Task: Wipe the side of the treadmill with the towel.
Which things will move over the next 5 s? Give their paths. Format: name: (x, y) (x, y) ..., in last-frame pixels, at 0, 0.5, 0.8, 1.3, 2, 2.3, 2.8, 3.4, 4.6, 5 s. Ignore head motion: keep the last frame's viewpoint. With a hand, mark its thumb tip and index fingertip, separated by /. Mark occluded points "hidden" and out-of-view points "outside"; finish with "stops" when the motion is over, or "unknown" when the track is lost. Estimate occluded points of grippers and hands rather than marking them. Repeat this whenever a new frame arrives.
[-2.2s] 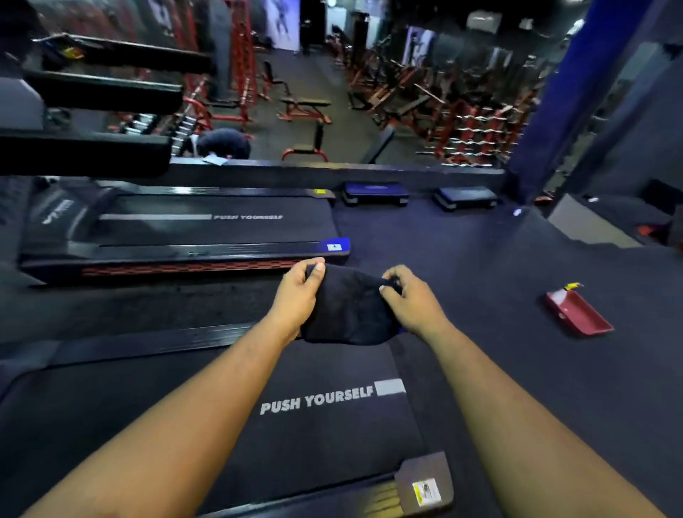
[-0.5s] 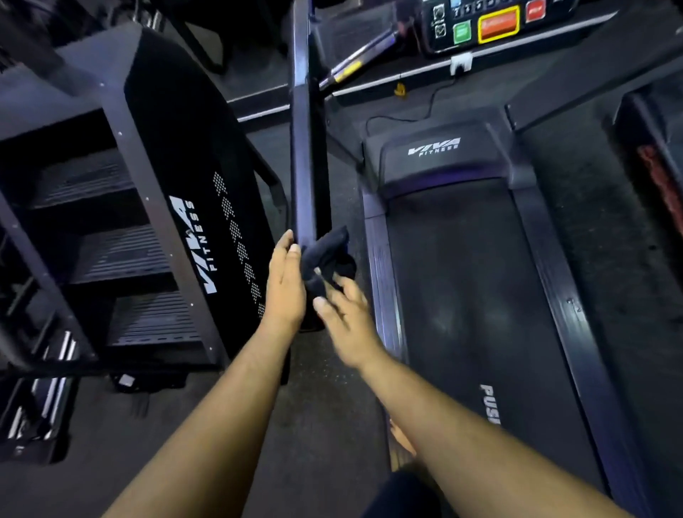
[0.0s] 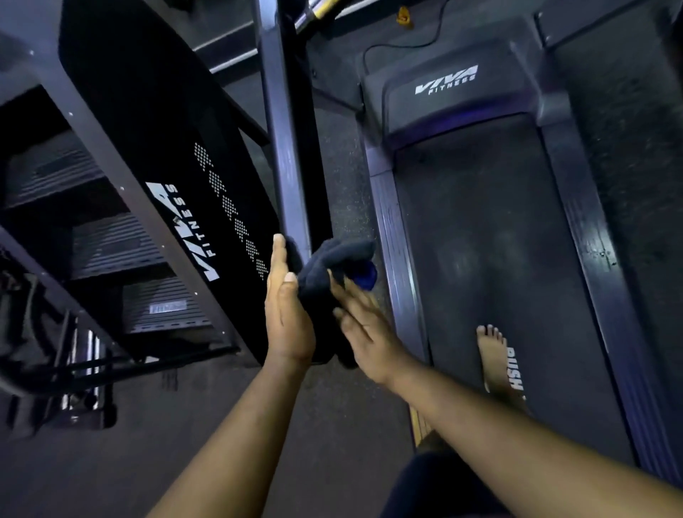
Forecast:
dark grey and blue towel: (336, 269) (309, 228) (334, 257) (293, 189) (286, 126) (275, 51) (271, 64) (285, 160) (379, 164) (370, 45)
left hand: (292, 271)/(282, 239) (290, 268)/(278, 235) (294, 267)/(280, 237) (285, 260)/(265, 241) (278, 162)/(256, 156) (295, 161)/(267, 145) (295, 161)/(264, 146) (260, 197)/(230, 183) (347, 119)/(314, 54) (335, 19)/outside
right hand: (335, 302)/(330, 266) (302, 253)/(308, 217) (324, 271)/(328, 241) (282, 207)/(278, 170) (269, 157)/(266, 129) (277, 59)/(284, 38) (265, 98)/(255, 85) (281, 197)/(268, 176) (382, 130)/(376, 87) (362, 8)/(379, 10)

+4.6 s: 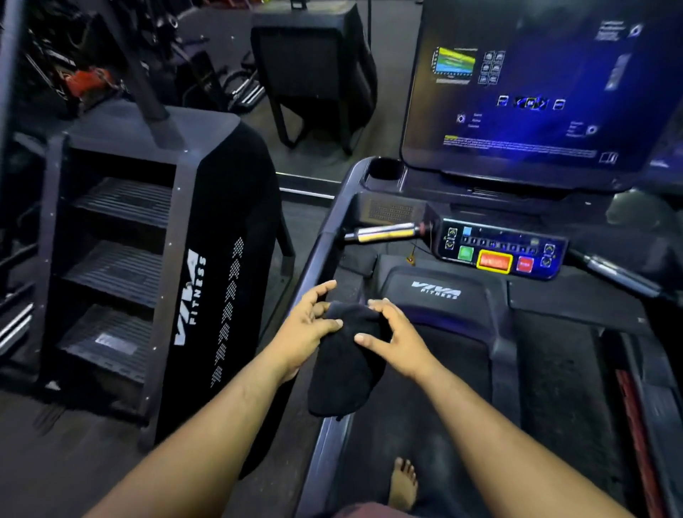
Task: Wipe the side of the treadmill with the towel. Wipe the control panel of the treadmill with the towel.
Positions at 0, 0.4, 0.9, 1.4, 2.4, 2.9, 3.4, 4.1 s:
dark grey and blue towel: (347, 355) (374, 285) (367, 232) (372, 238) (391, 228) (393, 230) (426, 214) (603, 255)
left hand: (341, 323)/(340, 285) (363, 263)/(363, 237) (349, 219)/(344, 198) (341, 221)/(339, 208) (344, 221)/(339, 206) (348, 219)/(340, 205) (411, 200)/(411, 218) (600, 231)/(602, 217)
right hand: (358, 336)/(366, 310) (377, 268)/(388, 269) (375, 211)/(380, 197) (352, 250)/(361, 227) (377, 258)/(386, 231) (384, 255)/(386, 225) (434, 235)/(413, 215) (623, 244)/(640, 245)

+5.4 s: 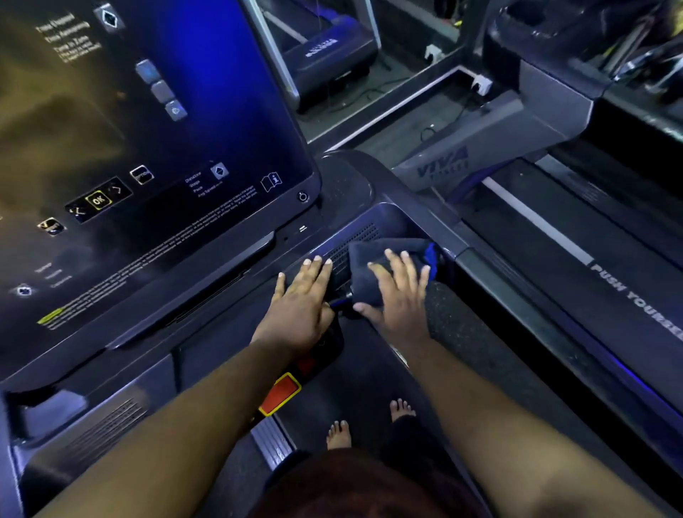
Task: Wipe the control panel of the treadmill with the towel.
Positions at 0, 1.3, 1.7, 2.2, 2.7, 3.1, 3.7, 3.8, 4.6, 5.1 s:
dark grey and blue towel: (386, 267) (370, 284) (429, 374) outside outside (665, 441) (490, 289) (493, 289) (482, 279) (493, 284)
left hand: (325, 305)/(325, 260) (330, 300)/(322, 259) (435, 362)/(423, 356) outside outside (556, 372)/(548, 338) (418, 296)/(427, 257) (416, 297)/(425, 259) (421, 307)/(424, 256) (422, 290)/(433, 249)
right hand: (358, 297)/(375, 269) (370, 309)/(359, 290) (451, 407)/(431, 366) outside outside (610, 431)/(632, 382) (458, 295)/(455, 251) (474, 323)/(458, 279) (478, 312)/(451, 271) (469, 318)/(450, 290)

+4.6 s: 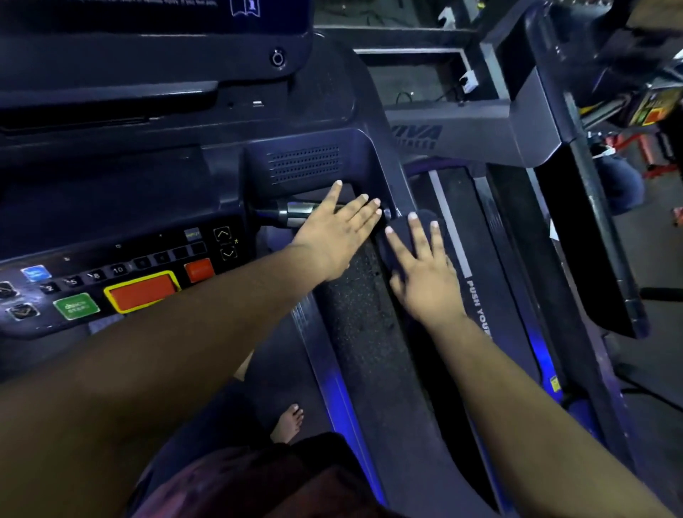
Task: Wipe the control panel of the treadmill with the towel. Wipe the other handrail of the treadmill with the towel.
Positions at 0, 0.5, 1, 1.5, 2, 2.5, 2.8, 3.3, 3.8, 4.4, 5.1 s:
dark grey and blue towel: (418, 254) (422, 262) (425, 276) (456, 362) (441, 337) (434, 306) (450, 360) (477, 431) (496, 469) (502, 506) outside
left hand: (349, 257)/(377, 207) (357, 241)/(389, 204) (365, 258)/(396, 213) (392, 313)/(421, 268) (380, 290)/(413, 253) (368, 283)/(403, 245) (361, 306)/(404, 269) (401, 370)/(444, 335) (432, 444)/(467, 405) (461, 510)/(457, 457) outside
right hand: (399, 282)/(395, 235) (387, 285)/(381, 253) (404, 289)/(404, 240) (430, 353)/(437, 313) (420, 332)/(425, 292) (416, 322)/(406, 284) (433, 403)/(417, 365) (466, 471)/(468, 427) (474, 512)/(474, 474) outside/(489, 505) outside

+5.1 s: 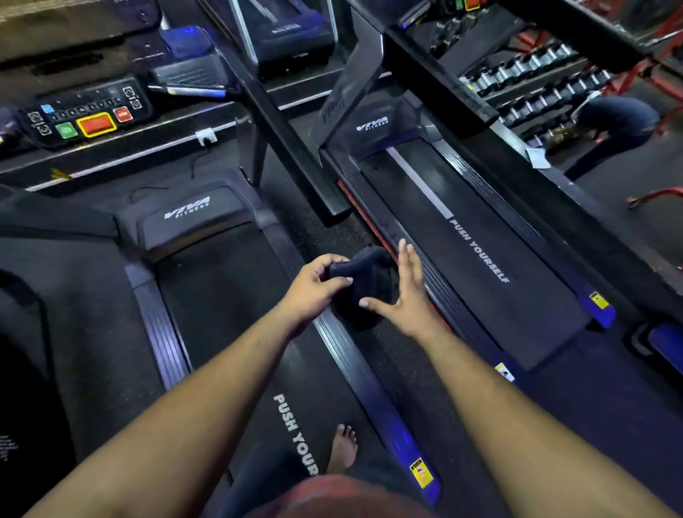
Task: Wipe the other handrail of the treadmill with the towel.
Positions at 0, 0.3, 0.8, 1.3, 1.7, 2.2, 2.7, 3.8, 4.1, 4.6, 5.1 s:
dark grey and blue towel: (365, 284) (351, 320) (373, 422) outside outside (640, 472) (559, 351) (441, 228) (377, 190) (331, 186) (331, 177)
left hand: (351, 283)/(352, 267) (337, 317)/(341, 299) (354, 419)/(352, 409) outside (601, 509)/(584, 490) (680, 460)/(641, 440) (536, 341)/(545, 329) (428, 224)/(418, 226) (367, 191)/(356, 198) (332, 179)/(306, 168) (329, 175)/(297, 169)
right hand: (358, 302)/(401, 241) (366, 316)/(368, 302) (387, 412)/(389, 394) outside (614, 495)/(590, 492) (636, 434)/(645, 444) (569, 323)/(570, 325) (439, 205)/(429, 201) (366, 163)/(366, 144) (323, 173)/(316, 151) (321, 182)/(311, 159)

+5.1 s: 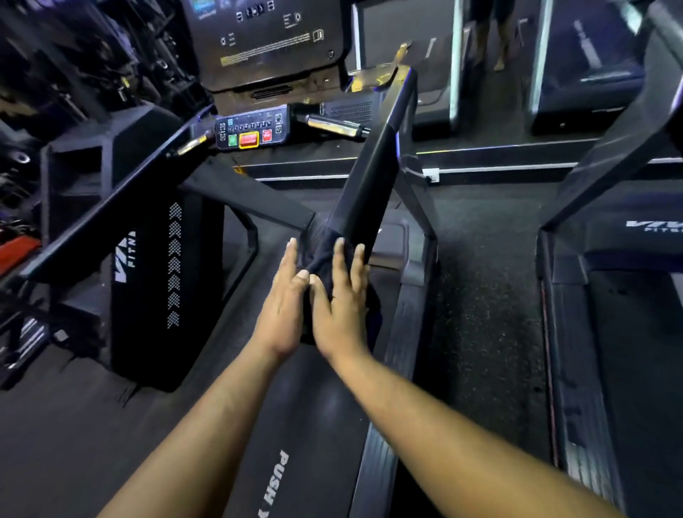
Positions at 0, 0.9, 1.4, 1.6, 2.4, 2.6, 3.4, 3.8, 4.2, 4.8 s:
dark grey and blue towel: (339, 276) (338, 239) (333, 230) (338, 229) (378, 152) (373, 169) (373, 142) (368, 151) (367, 177) (322, 253)
left hand: (304, 272)/(292, 242) (333, 278)/(305, 242) (335, 277)/(300, 242) (347, 249)/(303, 222) (379, 208)/(342, 187) (378, 208)/(342, 188) (376, 208)/(342, 185) (374, 213)/(339, 187) (369, 207)/(322, 177) (321, 274)/(277, 246)
right hand: (306, 275)/(325, 237) (329, 242)/(358, 212) (319, 230)/(327, 198) (330, 208)/(324, 192) (375, 134)/(386, 119) (370, 170)/(385, 153) (355, 141)/(355, 132) (356, 132)/(359, 130) (348, 163)/(349, 157) (318, 246)/(318, 231)

